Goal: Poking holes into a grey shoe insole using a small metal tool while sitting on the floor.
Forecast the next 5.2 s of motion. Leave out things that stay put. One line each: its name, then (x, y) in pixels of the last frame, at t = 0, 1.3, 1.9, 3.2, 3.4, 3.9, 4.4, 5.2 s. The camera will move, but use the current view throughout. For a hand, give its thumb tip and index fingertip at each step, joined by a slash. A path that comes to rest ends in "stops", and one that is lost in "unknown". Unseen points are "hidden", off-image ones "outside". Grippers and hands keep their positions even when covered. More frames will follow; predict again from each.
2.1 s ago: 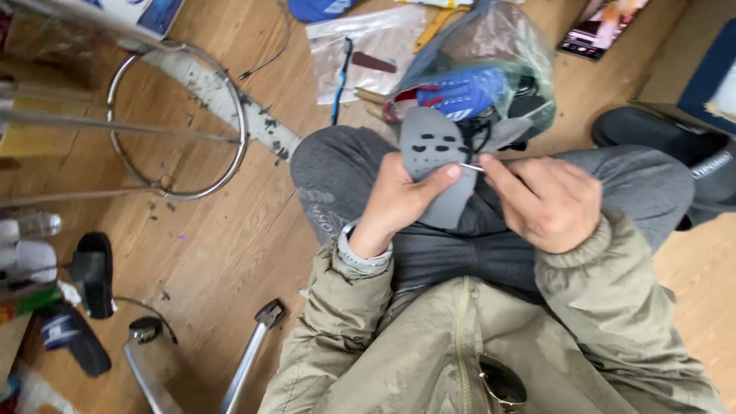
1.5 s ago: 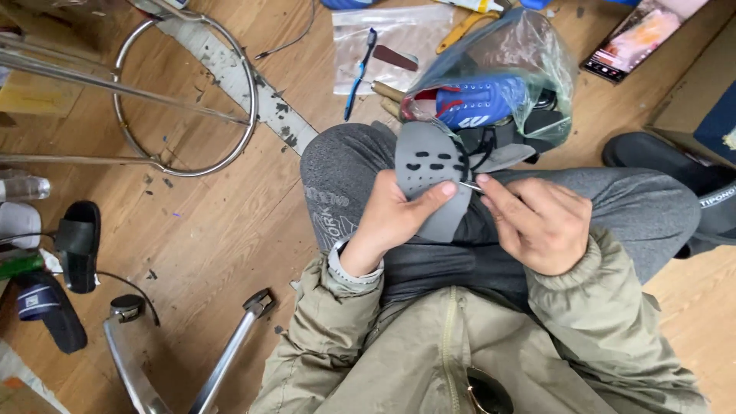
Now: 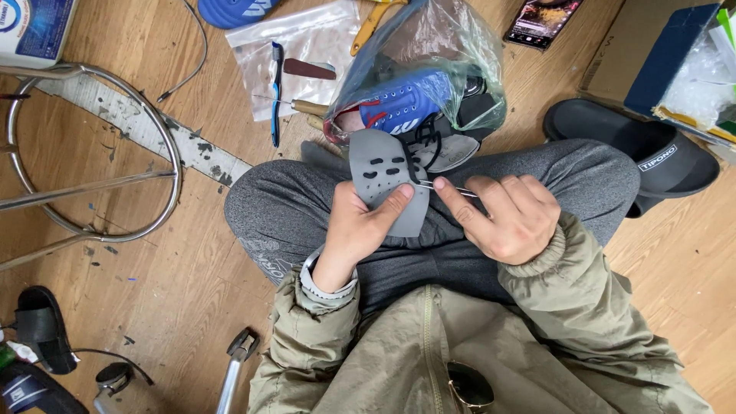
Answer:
metal tweezers: (449, 189) (440, 191) (442, 193) (436, 197) (444, 203) stops
left hand: (406, 188)/(410, 189) (407, 193)/(410, 202) (407, 197)/(412, 198) (412, 200)/(417, 201) (414, 204)/(419, 206) (415, 206)/(420, 204) stops
right hand: (463, 202)/(438, 181) (457, 200)/(436, 180) (460, 204)/(433, 184) (464, 209)/(441, 188) (464, 201)/(440, 205) (462, 206)/(441, 208) (469, 210)/(447, 192) (465, 204)/(442, 209)

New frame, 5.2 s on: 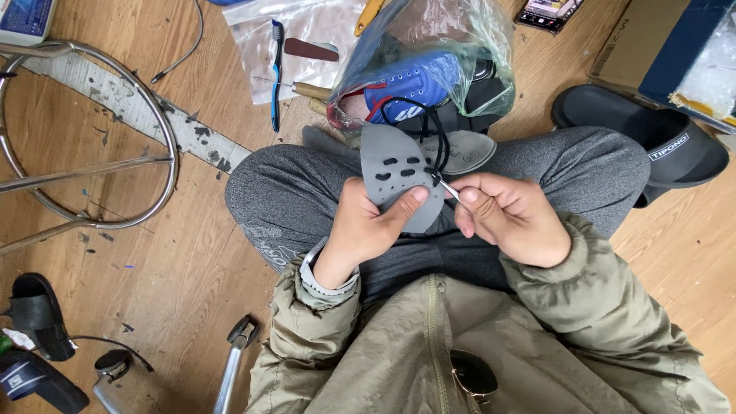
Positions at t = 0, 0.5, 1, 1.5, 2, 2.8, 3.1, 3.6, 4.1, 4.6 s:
grey perforated insole: (400, 176) (401, 176) (402, 176) (403, 181) (401, 207) (378, 153) (353, 103) (423, 211) (392, 161) (382, 125)
metal tweezers: (452, 191) (451, 188) (451, 183) (452, 179) (471, 211) (465, 173) (450, 174) (482, 220) (478, 163) (482, 158)
grey perforated insole: (466, 152) (466, 152) (466, 152) (466, 152) (472, 145) (452, 136) (446, 132) (461, 138) (435, 136) hidden
black shoelace: (432, 136) (428, 130) (430, 128) (432, 120) (441, 126) (427, 161) (421, 167) (461, 173) (441, 163) (450, 160)
left hand: (422, 192)/(428, 189) (422, 190)/(427, 186) (424, 192)/(429, 185) (422, 198)/(426, 194) (404, 193)/(411, 181) (404, 169)/(398, 157) (398, 168)/(397, 162) (432, 216)/(429, 221) (387, 164)/(394, 160) (408, 195)/(404, 168)
right hand: (471, 193)/(447, 197) (466, 192)/(446, 190) (463, 192)/(447, 179) (470, 187)/(456, 171) (450, 196)/(451, 171) (432, 182)/(435, 166) (449, 159)/(456, 158) (483, 173)/(480, 167) (447, 168)/(451, 164) (463, 169)/(455, 164)

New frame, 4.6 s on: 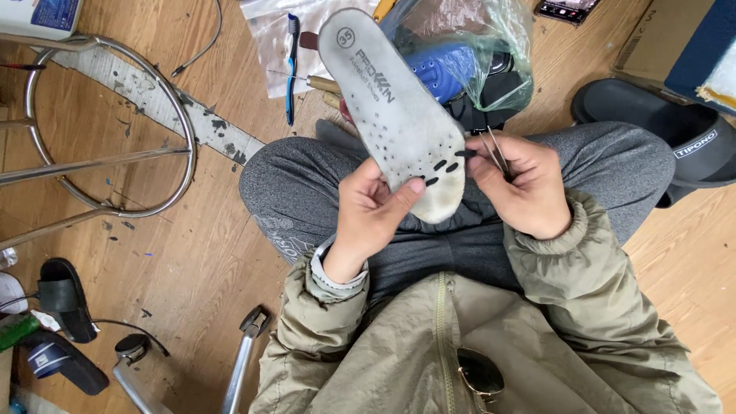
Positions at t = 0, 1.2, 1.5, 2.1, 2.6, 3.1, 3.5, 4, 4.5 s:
grey perforated insole: (393, 117) (426, 184) (418, 181) (410, 192) (379, 204) (382, 199) (410, 199) (371, 179) (391, 175)
metal tweezers: (496, 152) (489, 168) (470, 172) (503, 155) (500, 147) (500, 157) (466, 193) (678, 214) (570, 142)
grey perforated insole: hidden (448, 109) (458, 116) (441, 148) (454, 164) (424, 145) (423, 136) (392, 96) (400, 132)
black shoelace: (462, 154) (440, 143) (438, 154) (444, 171) (425, 168) (426, 173) (440, 172) (501, 176) (404, 144)
left hand: (418, 188)/(415, 161) (432, 176)/(434, 156) (427, 180)/(429, 169) (407, 194)/(405, 190) (368, 140)/(378, 138) (375, 156)/(388, 146) (408, 185)/(407, 165) (356, 153)/(351, 137) (382, 166)/(373, 147)
right hand: (476, 163)/(467, 157) (475, 161)/(453, 127) (460, 155)/(453, 146) (476, 156)/(480, 111) (482, 154)/(477, 149) (476, 153)/(472, 143) (448, 173)/(441, 177) (621, 217)/(635, 203) (565, 160)/(563, 145)

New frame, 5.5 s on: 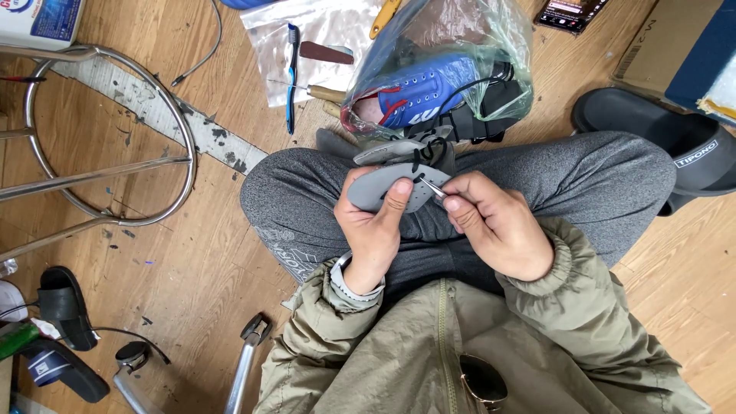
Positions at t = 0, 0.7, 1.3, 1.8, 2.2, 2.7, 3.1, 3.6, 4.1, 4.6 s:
grey perforated insole: (400, 186) (402, 191) (403, 190) (409, 188) (407, 186) (407, 187) (409, 189) (412, 206) (447, 229) (452, 212)
metal tweezers: (435, 189) (437, 192) (434, 191) (453, 187) (441, 182) (442, 186) (440, 190) (460, 195) (474, 212) (474, 200)
grey perforated insole: (397, 152) (405, 150) (404, 149) (401, 147) (396, 146) (412, 148) (419, 144) (428, 149) (434, 164) (439, 153)
black shoelace: (428, 154) (432, 161) (430, 159) (426, 161) (426, 156) (433, 159) (439, 161) (446, 171) (453, 202) (452, 162)
left hand: (409, 183)/(392, 176) (407, 184)/(395, 182) (406, 181)/(394, 185) (404, 176)/(394, 175) (404, 173)/(394, 177) (413, 180)/(400, 182) (416, 179)/(402, 181) (381, 187)/(411, 180) (428, 221)/(479, 176) (429, 200)/(456, 180)
right hand: (448, 197)/(437, 197) (456, 203)/(445, 203) (455, 199)/(442, 202) (469, 196)/(462, 181) (466, 193)/(455, 183) (446, 203)/(450, 193) (458, 197)/(449, 217) (481, 190)/(474, 191) (502, 208)/(480, 198) (491, 201)/(492, 195)

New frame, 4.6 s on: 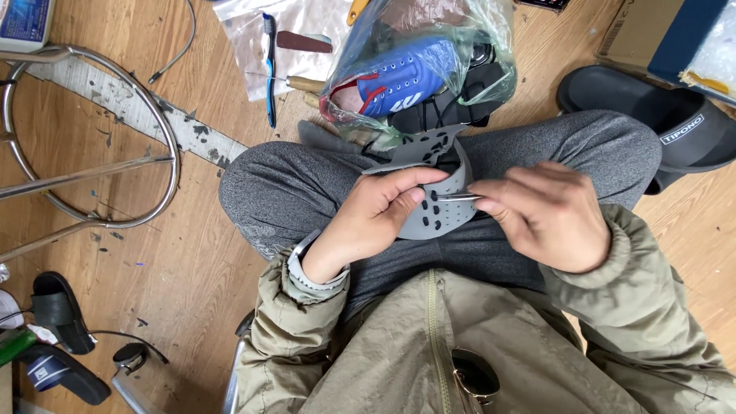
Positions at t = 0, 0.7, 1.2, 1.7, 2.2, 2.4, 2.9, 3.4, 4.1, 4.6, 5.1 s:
grey perforated insole: (421, 149) (401, 149) (405, 149) (411, 162) (405, 158) (401, 152) (405, 149) (401, 162) (404, 156) (410, 152) (411, 151)
right hand: (475, 197)/(477, 191) (476, 195)/(471, 192) (461, 187)/(473, 184) (482, 180)/(478, 196) (477, 204)/(471, 193) (475, 202)/(467, 190) (467, 197)/(463, 195) (463, 195)/(463, 191) (464, 203)/(460, 196) (472, 199)/(468, 193) (479, 210)/(470, 196)

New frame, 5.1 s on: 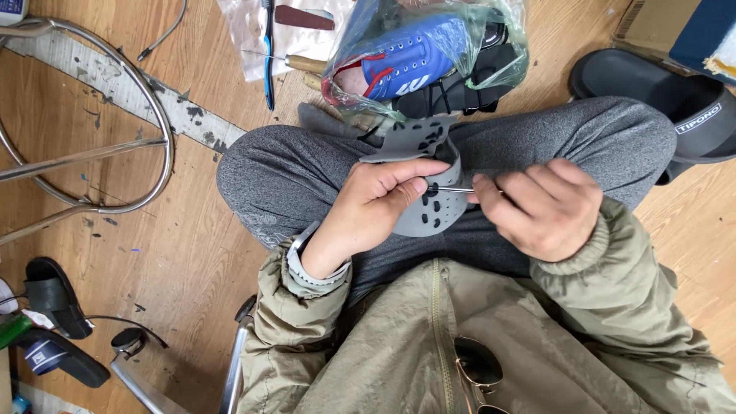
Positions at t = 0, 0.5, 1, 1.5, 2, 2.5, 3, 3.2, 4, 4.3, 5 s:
right hand: (485, 199)/(475, 184) (477, 190)/(467, 179) (470, 204)/(464, 200) (488, 197)/(472, 210) (480, 187)/(473, 211) (478, 193)/(472, 188) (478, 188)/(474, 185) (473, 199)/(469, 221) (475, 192)/(468, 213) (482, 203)/(485, 200) (490, 183)/(481, 164)

